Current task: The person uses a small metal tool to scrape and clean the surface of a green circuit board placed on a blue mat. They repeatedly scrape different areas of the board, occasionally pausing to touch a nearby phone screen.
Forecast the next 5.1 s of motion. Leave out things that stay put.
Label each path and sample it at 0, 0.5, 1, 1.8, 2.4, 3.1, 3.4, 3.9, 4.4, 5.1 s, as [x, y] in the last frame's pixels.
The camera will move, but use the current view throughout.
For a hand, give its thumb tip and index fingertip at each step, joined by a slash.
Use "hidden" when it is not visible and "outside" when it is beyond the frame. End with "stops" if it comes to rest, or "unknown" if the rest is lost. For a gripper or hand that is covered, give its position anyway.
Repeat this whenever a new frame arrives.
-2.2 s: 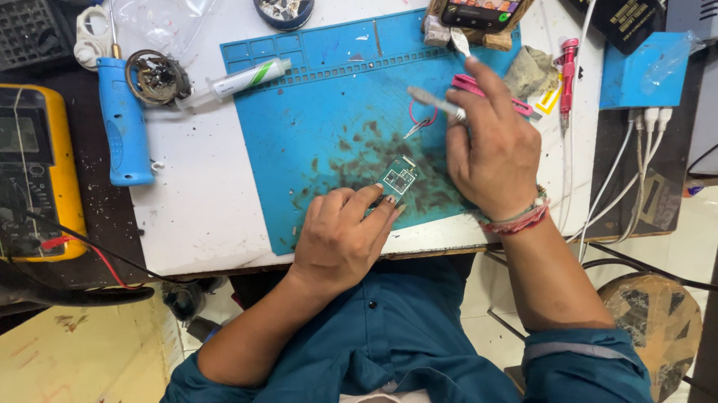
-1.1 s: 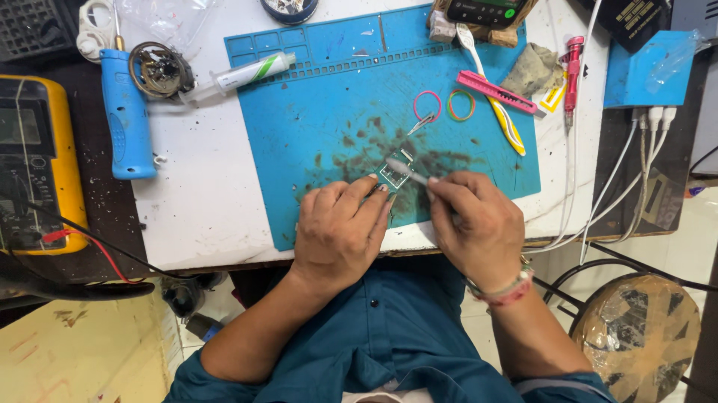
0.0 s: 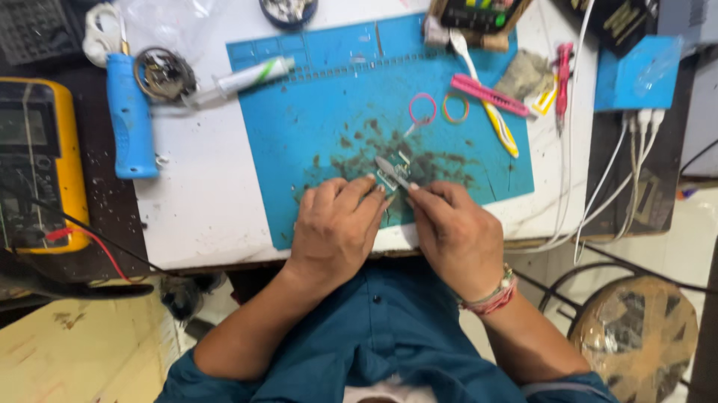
grey-white cleaning toothbrush: [401, 181] [400, 187] [402, 194] [399, 187] [402, 187] [406, 197] [406, 189] [414, 186] [410, 190] [403, 193]

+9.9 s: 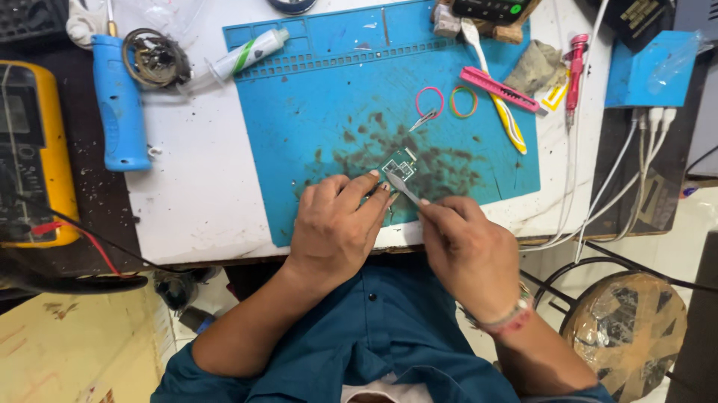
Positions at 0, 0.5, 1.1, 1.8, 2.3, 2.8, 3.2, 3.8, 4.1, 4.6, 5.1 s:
grey-white cleaning toothbrush: [411, 195] [412, 185] [418, 188] [424, 188] [429, 188] [453, 185] [428, 167] [427, 156] [428, 167] [409, 180] [409, 161]
green circuit board: [393, 175] [393, 176] [392, 178] [391, 173] [392, 175] [396, 173] [392, 172] [392, 184] [385, 175] [380, 167] [380, 168]
left hand: [387, 204]/[386, 187] [387, 204]/[387, 186] [389, 205]/[386, 187] [388, 203]/[386, 185] [389, 204]/[386, 187] [385, 206]/[390, 175] [375, 205]/[391, 174] [363, 208]/[387, 181] [352, 199]/[377, 181] [355, 196]/[378, 179] [352, 194]/[370, 166]
right hand: [421, 219]/[418, 204] [424, 210]/[424, 196] [427, 206]/[427, 193] [434, 206]/[435, 196] [438, 207]/[440, 196] [462, 206]/[469, 194] [440, 199]/[439, 183] [443, 182]/[439, 164] [462, 180]/[446, 169] [455, 172]/[427, 167] [436, 166]/[414, 164]

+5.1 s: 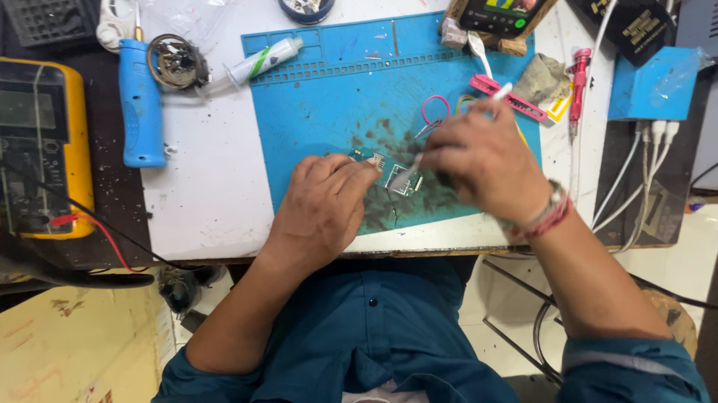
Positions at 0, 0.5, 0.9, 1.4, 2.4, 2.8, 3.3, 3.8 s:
grey-white cleaning toothbrush: [414, 168] [407, 167] [400, 163] [392, 164] [542, 61] stops
black smartphone with colourful screen: hidden hidden hidden hidden hidden outside [364, 143] [335, 106]
left hand: [358, 198]/[376, 170] [359, 197]/[375, 167] [354, 201]/[375, 159] [354, 203]/[377, 157] [355, 203]/[378, 165] [357, 202]/[378, 164] [282, 162]/[370, 118] [239, 134]/[350, 94]
right hand: [441, 173]/[419, 170] [435, 170]/[410, 165] [432, 174]/[404, 161] [425, 176]/[401, 162] outside outside [462, 198]/[460, 157] unknown

